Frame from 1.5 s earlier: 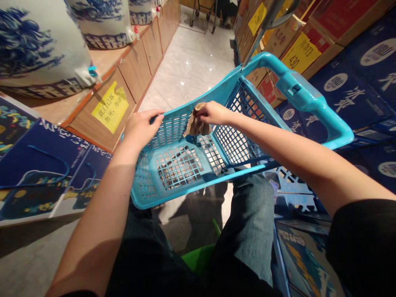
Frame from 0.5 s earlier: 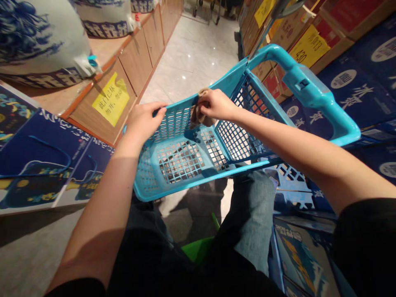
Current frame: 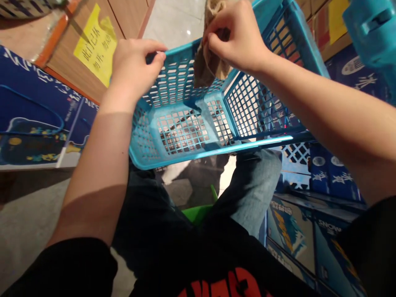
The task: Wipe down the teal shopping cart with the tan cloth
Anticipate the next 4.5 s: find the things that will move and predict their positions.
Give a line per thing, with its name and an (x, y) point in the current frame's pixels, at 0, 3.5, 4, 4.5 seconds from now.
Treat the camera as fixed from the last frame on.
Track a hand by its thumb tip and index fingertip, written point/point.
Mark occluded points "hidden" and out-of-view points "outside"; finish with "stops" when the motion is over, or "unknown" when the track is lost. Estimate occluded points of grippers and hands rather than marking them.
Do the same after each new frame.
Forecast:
tan cloth: (209, 51) (249, 62) (244, 65) (237, 65)
right hand: (212, 42)/(203, 44) (253, 22)/(256, 19) (248, 32)/(251, 30) (243, 33)/(241, 34)

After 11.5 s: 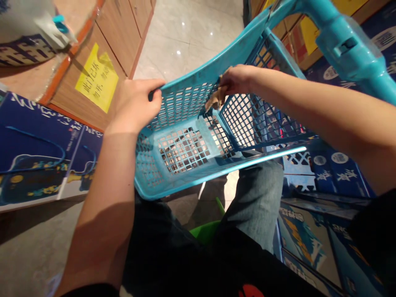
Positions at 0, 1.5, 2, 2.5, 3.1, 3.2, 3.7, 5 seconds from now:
tan cloth: (217, 97) (203, 91) (203, 84) (198, 63) (231, 60) (224, 59) (233, 63) (235, 63)
right hand: (222, 84)/(218, 83) (207, 84)/(211, 90) (203, 78)/(208, 83) (199, 73)/(198, 78) (227, 53)/(230, 50) (222, 63)/(225, 61) (227, 54)/(232, 53) (234, 56)/(236, 51)

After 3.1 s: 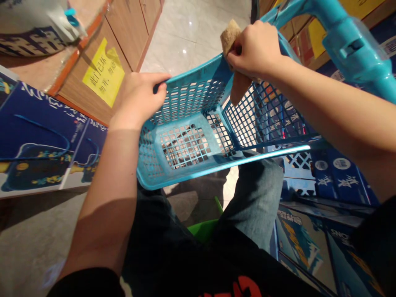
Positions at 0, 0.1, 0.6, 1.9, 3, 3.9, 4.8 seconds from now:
tan cloth: (236, 59) (230, 58) (238, 63) (240, 62) (218, 72) (201, 83) (217, 71)
right hand: (232, 53)/(236, 50) (227, 62)/(230, 61) (232, 54)/(237, 53) (240, 56)/(241, 51) (221, 78)/(218, 74) (206, 89)/(205, 87) (213, 86)/(217, 83)

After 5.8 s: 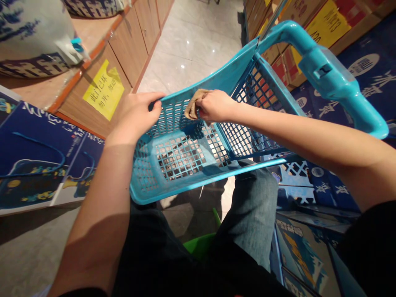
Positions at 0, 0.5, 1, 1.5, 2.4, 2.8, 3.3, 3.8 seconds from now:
tan cloth: (194, 105) (191, 108) (193, 112) (224, 109) (221, 108) (196, 111) (201, 103) (228, 101)
right hand: (197, 114)/(196, 108) (191, 106)/(191, 106) (196, 122)/(192, 114) (210, 104)/(217, 100) (212, 103)/(216, 100) (202, 107)/(201, 103) (202, 106)/(202, 105) (219, 96)/(227, 91)

